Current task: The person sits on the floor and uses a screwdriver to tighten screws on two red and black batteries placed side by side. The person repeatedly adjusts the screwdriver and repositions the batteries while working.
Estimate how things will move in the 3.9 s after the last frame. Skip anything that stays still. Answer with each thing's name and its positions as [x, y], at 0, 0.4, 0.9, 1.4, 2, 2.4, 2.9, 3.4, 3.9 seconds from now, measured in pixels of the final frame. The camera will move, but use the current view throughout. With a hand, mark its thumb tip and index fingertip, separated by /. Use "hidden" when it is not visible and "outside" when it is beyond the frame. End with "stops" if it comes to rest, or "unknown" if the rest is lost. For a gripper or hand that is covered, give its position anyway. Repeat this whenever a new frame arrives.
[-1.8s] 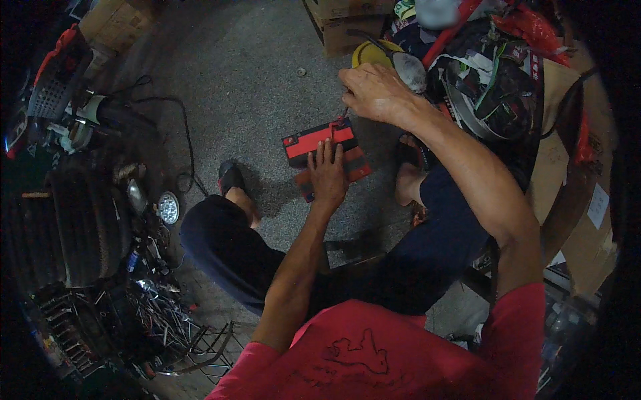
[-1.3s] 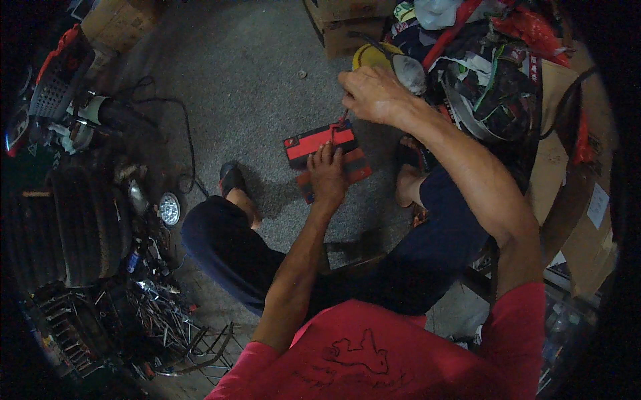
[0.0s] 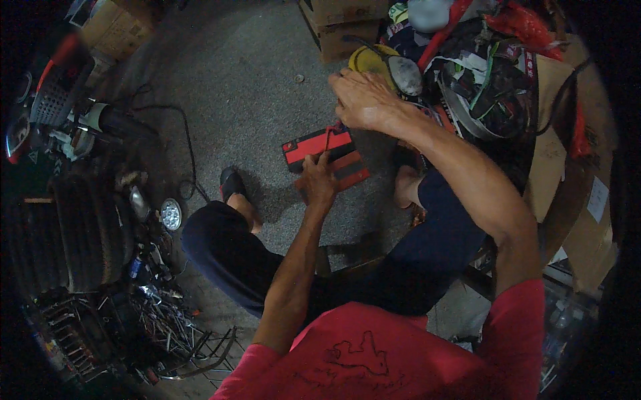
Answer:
long screwdriver with red handle: hidden [341, 117] [339, 117] [342, 115] [340, 117] [341, 117] [343, 115] [348, 107] [355, 96]
red battery jumper cable: [327, 146] [327, 146] [326, 147] [327, 146] [327, 147] [325, 147] [327, 145] [330, 143] [335, 158]
right hand: [335, 101]/[341, 89] [342, 100]/[341, 85] [340, 99]/[344, 86] [341, 97]/[350, 86] [341, 100]/[347, 89] [342, 100]/[347, 89] [336, 97]/[347, 89] [344, 85]/[354, 81] [360, 70]/[374, 70]

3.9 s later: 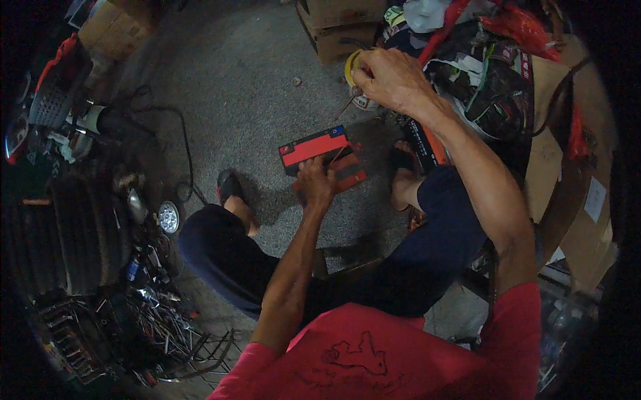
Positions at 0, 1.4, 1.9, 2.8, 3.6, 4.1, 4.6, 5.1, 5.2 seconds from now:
long screwdriver with red handle: [352, 99] [346, 112] [345, 112] [346, 112] [350, 106] [354, 107] [349, 109] [342, 112] [341, 114]
red battery jumper cable: [332, 161] [320, 176] [320, 175] [319, 175] [302, 165] stops
left hand: [328, 170]/[323, 159] [325, 191]/[320, 186] [326, 191]/[321, 185] [326, 190]/[322, 186] [305, 172]/[301, 171] [326, 143]/[322, 138] [334, 139]/[331, 130] stops
right hand: [356, 74]/[370, 73] [344, 94]/[357, 93] [343, 94]/[356, 91] [345, 93]/[357, 90] [348, 87]/[360, 88] [354, 88]/[368, 86] [350, 93]/[361, 94] [342, 100]/[352, 98] [339, 100]/[350, 96]

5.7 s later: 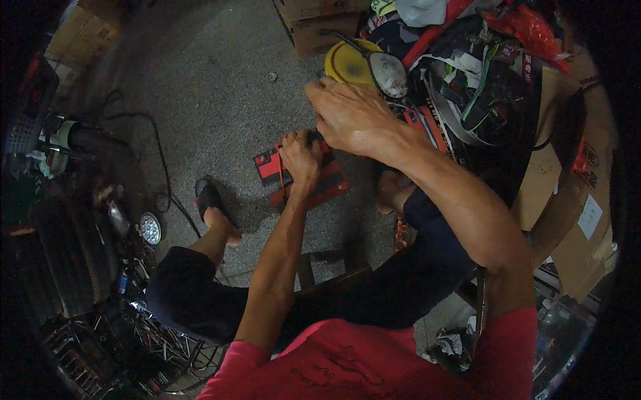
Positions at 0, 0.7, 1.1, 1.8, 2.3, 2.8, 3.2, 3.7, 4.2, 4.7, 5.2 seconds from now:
left hand: [315, 142]/[310, 134] [320, 223]/[316, 211] [286, 282]/[284, 266] [314, 303]/[314, 289] [302, 296]/[302, 277] [300, 281]/[300, 264] stops
right hand: [322, 114]/[324, 102] [309, 109]/[312, 95] [304, 108]/[312, 93] [316, 106]/[324, 88] [326, 110]/[330, 88] [319, 116]/[326, 93] stops

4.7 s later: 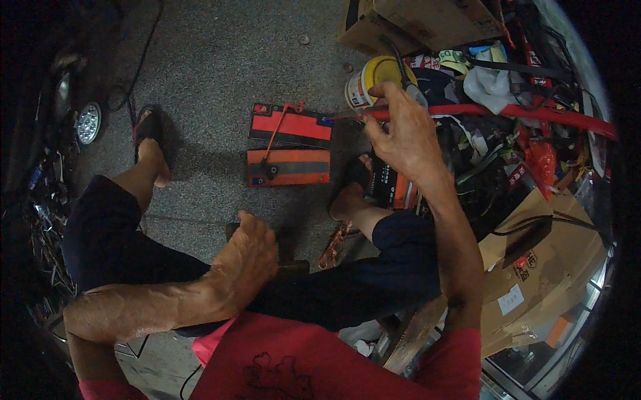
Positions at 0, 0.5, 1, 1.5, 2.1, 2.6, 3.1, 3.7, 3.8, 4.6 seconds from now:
red battery jumper cable: [274, 133] [274, 133] [274, 133] [274, 133] [276, 130] [286, 130] [308, 149] [278, 153] [278, 153] [283, 162]
left hand: [254, 258]/[256, 242] [254, 259]/[257, 242] [252, 260]/[255, 244] [262, 221]/[276, 196] [272, 193]/[277, 155] [285, 168]/[282, 146] [303, 189]/[300, 174] [315, 184]/[316, 175] [316, 183]/[317, 175] [318, 205]/[323, 196]

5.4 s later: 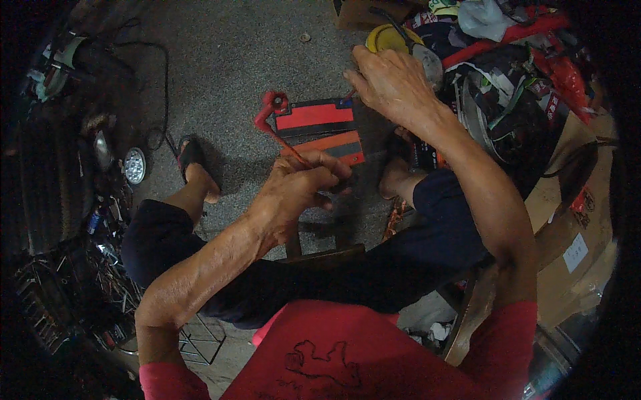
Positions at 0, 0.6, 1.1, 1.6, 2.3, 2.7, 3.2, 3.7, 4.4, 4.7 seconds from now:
long screwdriver with red handle: [354, 92] [353, 94] [352, 90] hidden hidden hidden hidden [359, 70] [347, 183] [348, 189]
red battery jumper cable: [290, 149] [300, 150] [298, 154] [302, 155] [285, 156] [290, 242] [287, 221] [322, 208] [304, 198] [313, 197]
left hand: [334, 179]/[345, 172] [335, 195]/[346, 184] [336, 191]/[345, 185] [337, 192]/[346, 188] [320, 186]/[329, 178] [324, 248]/[329, 240] [307, 226]/[313, 220] [342, 216]/[344, 207] [313, 208]/[316, 204] [316, 212]/[322, 207]
right hand: [354, 78]/[365, 62] [357, 80]/[361, 63] [355, 82]/[358, 65] [355, 82]/[355, 69] [344, 80]/[342, 71] [357, 82]/[345, 62] [345, 81]/[343, 62] [406, 88]/[391, 89] [351, 214]/[351, 208] [345, 223]/[346, 219]

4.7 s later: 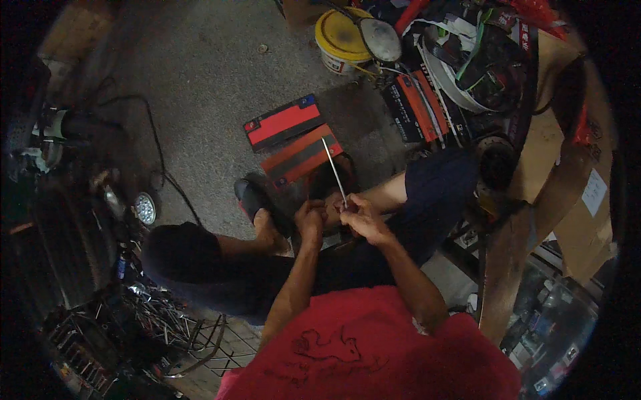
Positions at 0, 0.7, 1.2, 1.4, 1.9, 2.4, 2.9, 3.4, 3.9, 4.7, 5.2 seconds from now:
long screwdriver with red handle: [338, 182] [379, 183] [375, 180] [375, 181] [376, 172] [344, 150] [346, 157] [324, 146] [326, 148] [342, 145] [353, 171]
red battery jumper cable: [307, 197] [326, 190] [318, 194] [318, 194] [320, 194] [320, 193] [319, 193] [317, 194] [319, 194] [321, 194] hidden
left hand: [316, 211]/[321, 204] [334, 203]/[337, 196] [327, 200]/[332, 199] [327, 199]/[331, 197] [328, 199]/[332, 197] [328, 198]/[332, 198] [328, 198]/[333, 198] [327, 197]/[331, 199] [327, 196]/[331, 197] [330, 198]/[335, 199] [335, 185]/[341, 188]
right hand: [341, 215]/[342, 211] [385, 203]/[390, 193] [383, 196]/[387, 183] [384, 197]/[387, 185] [381, 175]/[387, 163] [354, 123]/[355, 137] [367, 122]/[358, 147] [320, 101]/[325, 123] [321, 105]/[335, 133] [346, 134]/[363, 130] [360, 166]/[374, 157]

